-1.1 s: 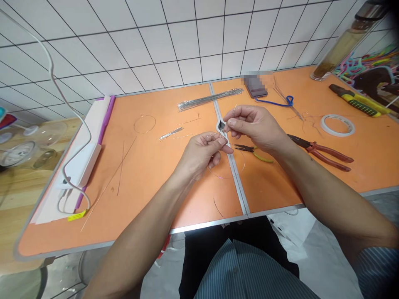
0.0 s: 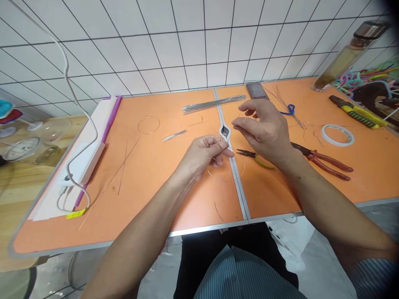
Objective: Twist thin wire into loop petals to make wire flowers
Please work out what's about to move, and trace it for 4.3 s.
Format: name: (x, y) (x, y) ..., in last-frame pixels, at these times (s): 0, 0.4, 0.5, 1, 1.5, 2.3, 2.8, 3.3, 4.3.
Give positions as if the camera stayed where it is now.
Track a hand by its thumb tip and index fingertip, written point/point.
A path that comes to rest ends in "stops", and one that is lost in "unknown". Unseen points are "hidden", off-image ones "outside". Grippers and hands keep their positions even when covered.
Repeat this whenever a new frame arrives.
right hand: (240, 123)/(233, 124) (238, 126)/(232, 128) (237, 128)/(231, 130) (233, 131)/(233, 137) (235, 132)/(233, 137) (230, 133)/(231, 139) (233, 134)/(230, 137) (228, 137)/(229, 137) (223, 137)/(228, 136)

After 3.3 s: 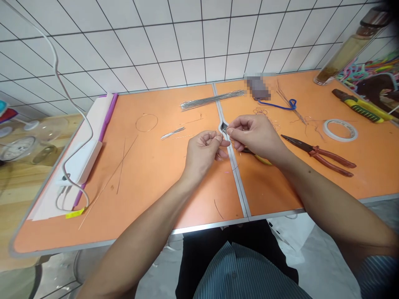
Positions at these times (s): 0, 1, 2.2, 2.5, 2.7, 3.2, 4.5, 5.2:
thin copper wire with loop petals: (223, 141) (223, 143) (223, 144) (224, 143) (224, 143) (225, 144) (226, 150) (226, 149)
left hand: (225, 135)/(223, 140) (228, 137)/(227, 144) (226, 136)/(226, 142) (224, 137)/(226, 142) (225, 137)/(225, 140) (221, 133)/(226, 140) (228, 148)/(225, 149) (229, 146)/(225, 149)
right hand: (228, 133)/(229, 134) (223, 134)/(228, 132) (223, 136)/(229, 135) (225, 136)/(230, 136) (222, 137)/(229, 137) (224, 137)/(229, 138) (228, 137)/(229, 140) (224, 137)/(234, 141)

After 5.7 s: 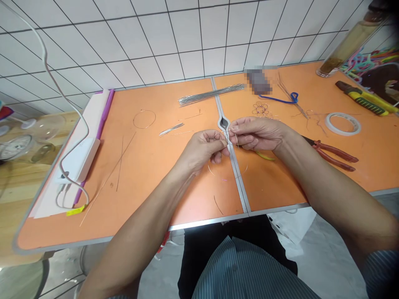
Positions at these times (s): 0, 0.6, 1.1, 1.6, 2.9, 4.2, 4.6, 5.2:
thin copper wire with loop petals: (226, 145) (225, 145) (225, 147) (225, 146) (220, 143) stops
left hand: (229, 144)/(225, 145) (226, 144)/(223, 145) (228, 147)/(224, 148) (226, 147)/(223, 147) (222, 143)/(219, 144) (218, 139)/(219, 142) (219, 139)/(217, 140) (221, 142)/(220, 142)
right hand: (226, 133)/(235, 134) (228, 133)/(234, 134) (232, 139)/(234, 139) (231, 140)/(233, 136) (224, 129)/(222, 130) (221, 131)/(225, 131) stops

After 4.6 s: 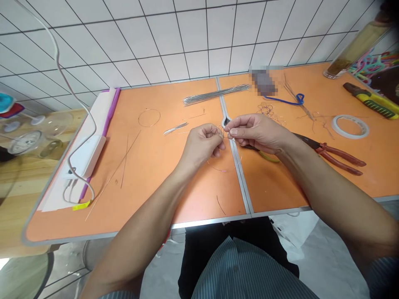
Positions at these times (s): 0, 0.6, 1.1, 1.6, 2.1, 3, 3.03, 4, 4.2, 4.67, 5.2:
thin copper wire with loop petals: (224, 140) (226, 142) (226, 143) (227, 144) (226, 144) (222, 137) (222, 137) (217, 144) (217, 144) (221, 143) (225, 140)
left hand: (223, 139)/(221, 140) (226, 143)/(224, 142) (231, 142)/(226, 142) (233, 143)/(228, 143) (232, 144)/(226, 143) (222, 132)/(216, 135) (222, 132)/(216, 135) (217, 132)/(216, 136) (215, 133)/(216, 136) (221, 130)/(222, 137) (224, 134)/(224, 135)
right hand: (227, 134)/(228, 131) (229, 135)/(230, 132) (231, 136)/(226, 130) (233, 139)/(224, 133) (232, 140)/(225, 134) (220, 135)/(225, 132) (219, 134)/(225, 132) (218, 140)/(220, 139) (218, 139)/(219, 140) (220, 135)/(226, 139) (221, 132)/(228, 133)

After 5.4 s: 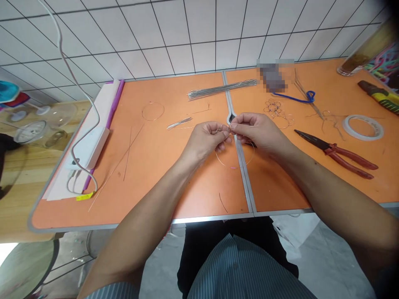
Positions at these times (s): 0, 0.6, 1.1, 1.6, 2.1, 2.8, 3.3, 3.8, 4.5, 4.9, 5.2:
thin copper wire with loop petals: (229, 137) (229, 138) (230, 138) (229, 136) (219, 132) (208, 125) (209, 125) (213, 124) (219, 125) (225, 129) (226, 129)
left hand: (231, 132)/(230, 135) (232, 133)/(229, 138) (233, 135)/(230, 139) (232, 132)/(229, 137) (219, 116)/(214, 122) (201, 106)/(200, 111) (204, 106)/(202, 112) (206, 106)/(204, 113) (214, 110)/(211, 116) (224, 116)/(221, 123) (224, 118)/(221, 123)
right hand: (228, 129)/(233, 131) (228, 131)/(235, 133) (225, 131)/(235, 131) (224, 129)/(231, 129) (242, 125)/(246, 125) (221, 140)/(229, 137) (221, 140)/(230, 138) (231, 133)/(235, 135) (242, 123)/(245, 124) (240, 121)/(242, 123) (238, 121)/(242, 124)

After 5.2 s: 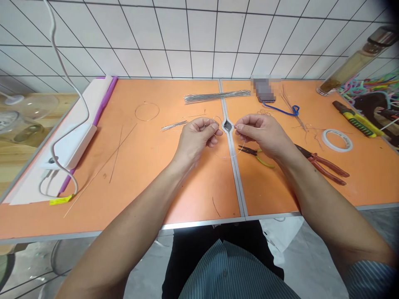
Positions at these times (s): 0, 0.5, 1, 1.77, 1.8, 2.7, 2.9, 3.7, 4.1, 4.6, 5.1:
thin copper wire with loop petals: (221, 135) (221, 136) (221, 136) (217, 134) (217, 134) (217, 134) (222, 136) (228, 142) (227, 143) (228, 143) (227, 147)
left hand: (221, 124)/(218, 128) (219, 125)/(216, 128) (218, 124)/(215, 128) (210, 122)/(209, 125) (209, 121)/(208, 125) (213, 120)/(210, 125) (221, 124)/(218, 129) (230, 133)/(226, 136) (228, 129)/(228, 135) (230, 138)/(228, 140) (229, 136)/(230, 141)
right hand: (233, 127)/(236, 130) (235, 129)/(237, 130) (238, 129)/(240, 130) (239, 130)/(240, 131) (239, 131)/(240, 131) (237, 126)/(241, 131) (236, 128)/(240, 131) (232, 136)/(229, 136) (231, 134)/(230, 136) (230, 138)/(227, 136) (226, 140)/(227, 136)

